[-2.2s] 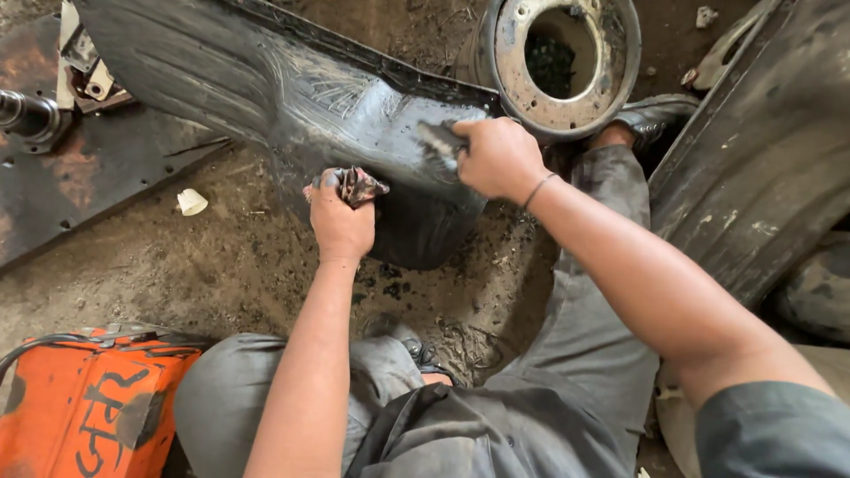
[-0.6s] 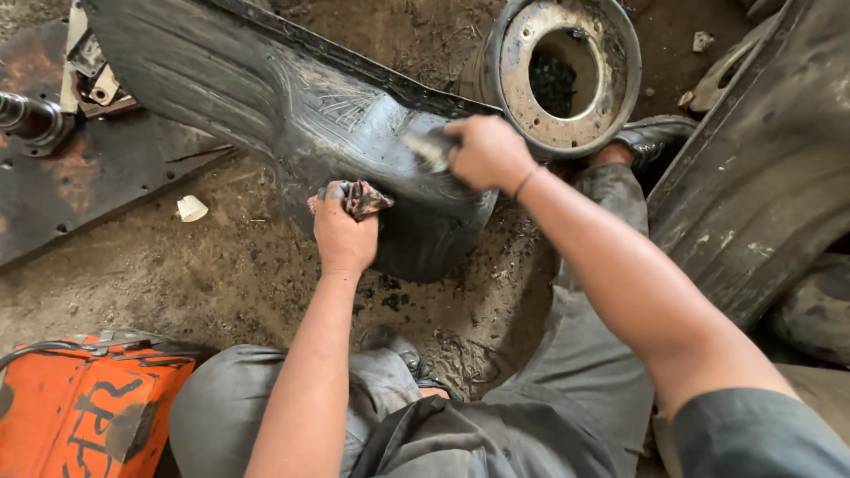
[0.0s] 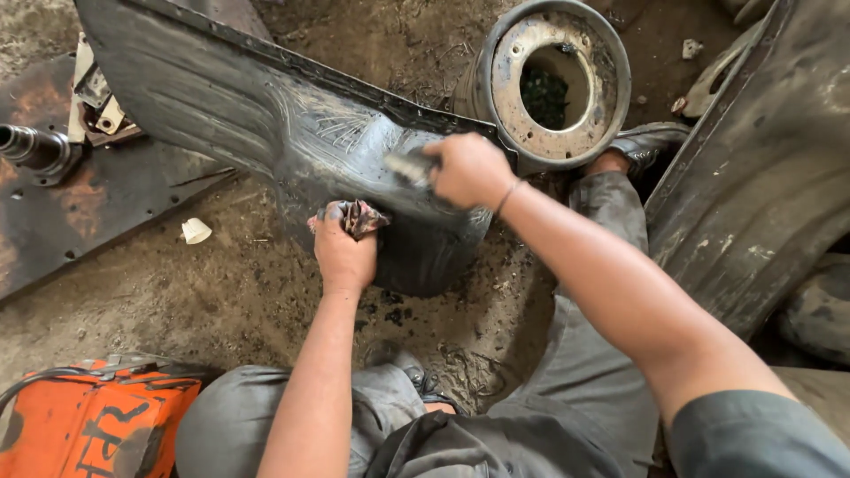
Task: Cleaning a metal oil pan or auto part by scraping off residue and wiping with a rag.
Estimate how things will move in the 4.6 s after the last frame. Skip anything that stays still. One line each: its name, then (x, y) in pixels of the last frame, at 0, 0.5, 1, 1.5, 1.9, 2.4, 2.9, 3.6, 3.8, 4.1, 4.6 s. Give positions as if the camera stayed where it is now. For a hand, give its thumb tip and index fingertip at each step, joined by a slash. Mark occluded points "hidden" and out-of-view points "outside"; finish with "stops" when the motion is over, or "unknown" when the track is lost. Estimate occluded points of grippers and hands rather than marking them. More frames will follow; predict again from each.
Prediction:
metal scraper blade: (410, 165) (430, 135) (441, 133) (404, 171) (426, 130) (406, 163) (423, 133) (429, 133) (414, 188) (418, 184) (453, 145)
right hand: (432, 175)/(424, 152) (446, 144)/(448, 129) (441, 145)/(443, 129) (434, 168)/(419, 150) (442, 148)/(433, 128) (436, 156)/(426, 137) (443, 144)/(427, 135) (456, 154)/(443, 143) (458, 186)/(447, 182) (466, 185)/(454, 181) (475, 154)/(474, 153)

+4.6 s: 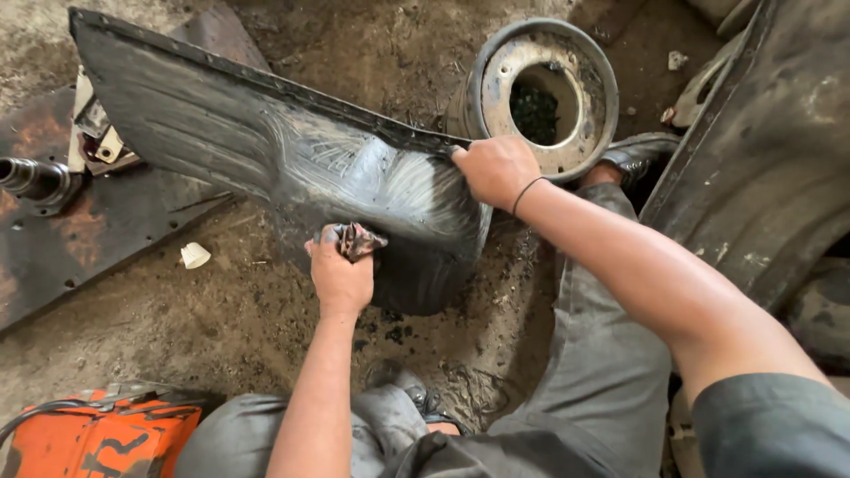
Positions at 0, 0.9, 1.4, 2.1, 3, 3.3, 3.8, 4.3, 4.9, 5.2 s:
metal scraper blade: (448, 159) (431, 147) (420, 145) (453, 151) (450, 213) (464, 200) (462, 197) (431, 207) (440, 221) (461, 225)
right hand: (469, 167)/(468, 166) (458, 163)/(452, 158) (446, 159)/(445, 158) (473, 160)/(475, 163) (490, 234)/(469, 215) (492, 223)/(481, 208) (489, 216)/(476, 195) (452, 228)/(446, 210) (473, 235)/(470, 227) (473, 245)/(470, 223)

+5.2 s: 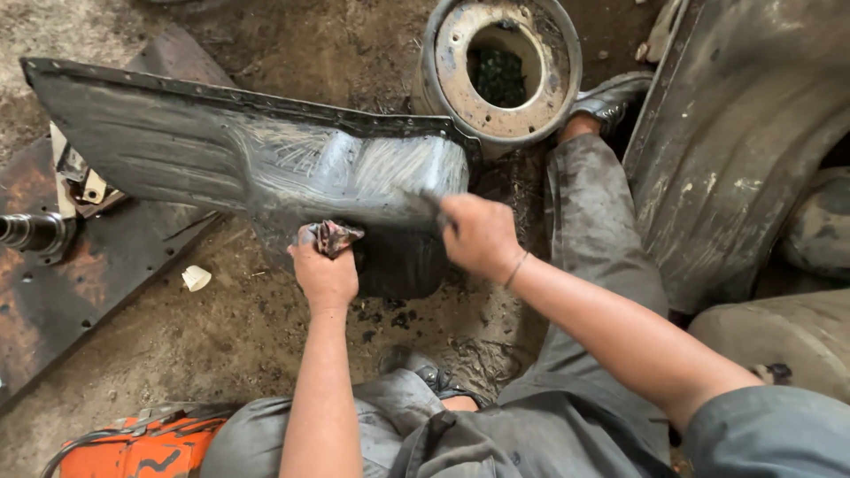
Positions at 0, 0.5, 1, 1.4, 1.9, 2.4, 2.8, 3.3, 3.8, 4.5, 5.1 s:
black metal oil pan: (276, 167) (276, 169) (277, 174) (275, 176) (289, 179) stops
dirty pink rag: (333, 238) (333, 238) (331, 239) (329, 241) (395, 227) (382, 173) (336, 173) (509, 199) (326, 253) (195, 285) (296, 316)
metal scraper blade: (433, 204) (419, 211) (414, 232) (409, 230) (489, 252) (509, 263) (505, 257) (517, 268) (509, 257) (437, 331) (372, 314)
left hand: (339, 230)/(329, 235) (339, 230)/(327, 236) (342, 236)/(326, 235) (341, 237)/(327, 238) (418, 233)/(411, 214) (387, 181)/(369, 176) (378, 219)/(366, 192) (441, 176)/(450, 166) (182, 244)/(176, 233) (207, 258)/(214, 259) (313, 320)/(290, 321)
right hand: (449, 222)/(442, 201) (444, 237)/(440, 220) (454, 243)/(423, 224) (457, 245)/(421, 232) (496, 276)/(496, 248) (520, 284)/(522, 261) (515, 273)/(519, 254) (515, 277)/(518, 261) (512, 273)/(512, 260) (457, 341)/(453, 321) (399, 348)/(385, 332)

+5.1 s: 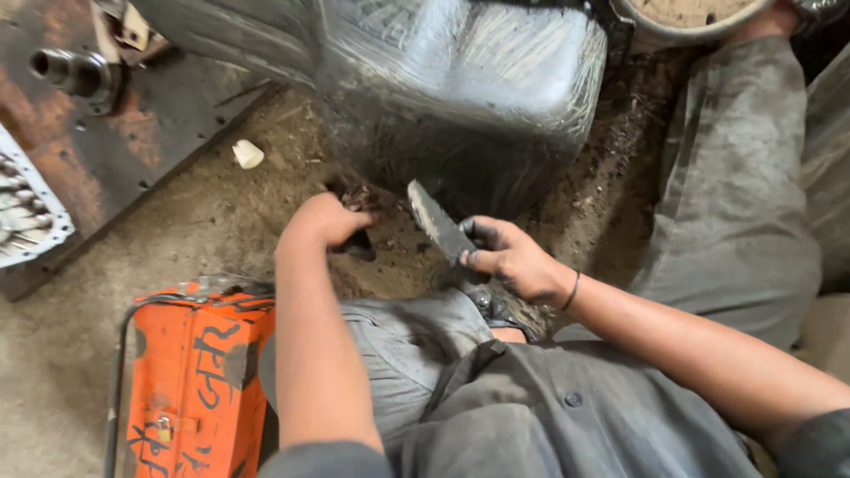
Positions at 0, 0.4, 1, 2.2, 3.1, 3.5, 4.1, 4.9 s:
dirty pink rag: (356, 212) (424, 190) (412, 186) (603, 131) (619, 153) (642, 167) (650, 180) (603, 287)
metal scraper blade: (440, 224) (415, 190) (482, 261) (351, 209) (474, 227) (539, 237) (531, 219) (605, 219)
left hand: (374, 220)/(350, 217) (411, 205)/(430, 191) (381, 170)/(396, 168) (364, 222)/(360, 233) (566, 270)/(554, 260) (530, 252)/(524, 248) (521, 220)/(555, 208) (614, 280)/(588, 266)
right hand: (465, 264)/(451, 246) (443, 232)/(432, 210) (520, 291)/(515, 285) (595, 154)/(598, 123) (611, 174)/(618, 143) (635, 188)/(642, 153) (649, 231)/(647, 193) (601, 236)/(589, 232)

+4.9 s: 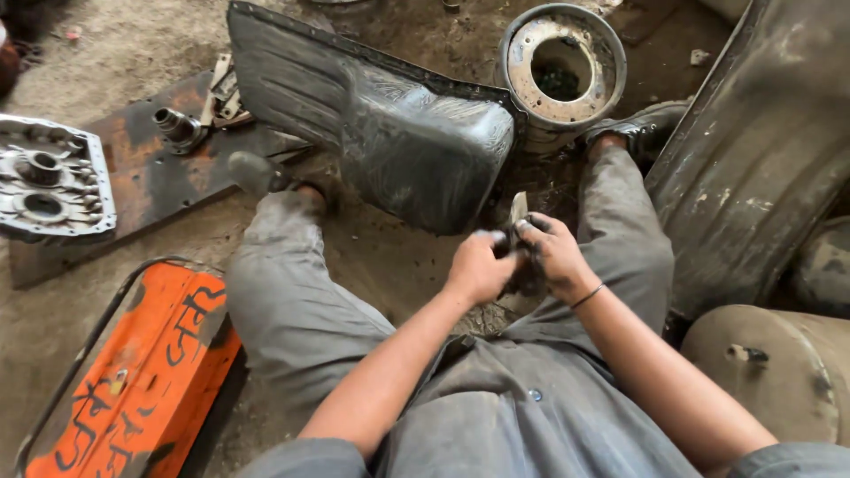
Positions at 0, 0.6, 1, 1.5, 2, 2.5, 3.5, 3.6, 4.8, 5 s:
black metal oil pan: (372, 117) (372, 117) (373, 98) (378, 93) (373, 94) (355, 141) (340, 156) stops
dirty pink rag: (518, 263) (416, 152) (437, 124) (439, 122) (434, 131) (394, 204) (433, 185) (495, 218) (342, 145) (327, 132)
metal scraper blade: (519, 216) (516, 174) (499, 160) (489, 160) (492, 144) (470, 175) (490, 240) (500, 233) (525, 230) (519, 233)
left hand: (524, 253)/(509, 248) (427, 146)/(418, 149) (449, 126)/(433, 118) (449, 124)/(434, 119) (445, 132)/(432, 126) (404, 199)/(394, 200) (454, 180)/(445, 186) (499, 214)/(495, 210) (314, 130)/(311, 131) (332, 120)/(333, 126)
right hand: (516, 227)/(511, 229) (511, 179)/(515, 174) (493, 166)/(498, 145) (495, 163)/(493, 143) (496, 156)/(495, 142) (472, 200)/(464, 179) (490, 248)/(492, 241) (497, 247)/(497, 240) (519, 222)/(520, 221) (514, 228)/(515, 228)

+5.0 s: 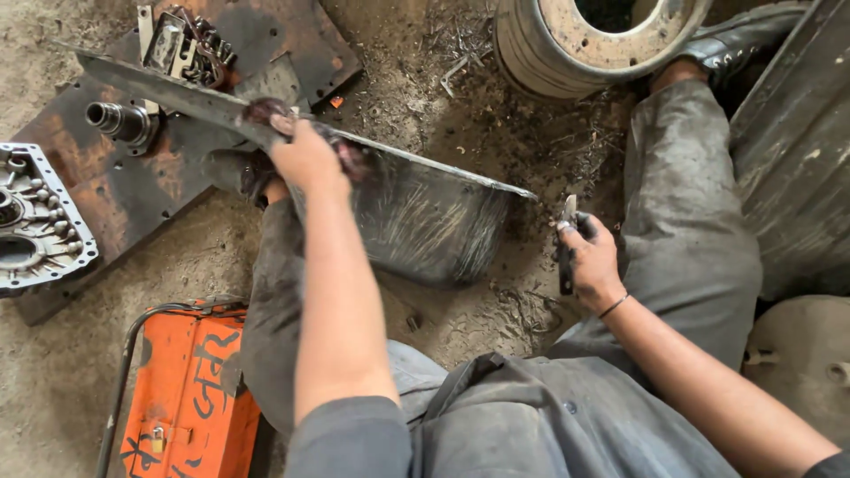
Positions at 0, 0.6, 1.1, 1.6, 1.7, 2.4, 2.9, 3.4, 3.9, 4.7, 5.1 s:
black metal oil pan: (343, 193) (343, 193) (343, 193) (343, 193) (343, 193) (323, 184) (320, 186) (316, 187) stops
dirty pink rag: (299, 133) (442, 200) (384, 143) (559, 249) (514, 208) (518, 281) (466, 273) (462, 281) (464, 279) (458, 285) (448, 275)
metal scraper blade: (567, 232) (571, 221) (566, 228) (606, 241) (608, 239) (556, 218) (491, 269) (493, 237) (463, 232) (458, 240) (453, 237)
left hand: (302, 116)/(305, 120) (424, 218)/(421, 204) (382, 140)/(383, 145) (536, 238)/(535, 225) (488, 219)/(484, 202) (508, 297)/(512, 274) (457, 281)/(440, 253) (447, 290)/(440, 262) stops
right hand: (561, 227)/(561, 225) (563, 216)/(562, 213) (559, 221)/(558, 217) (599, 226)/(595, 222) (604, 228)/(602, 226) (553, 235)/(559, 192) (508, 293)/(490, 249) (509, 273)/(495, 232) (491, 251)/(478, 232) (470, 242)/(466, 223) (459, 247)/(452, 221)

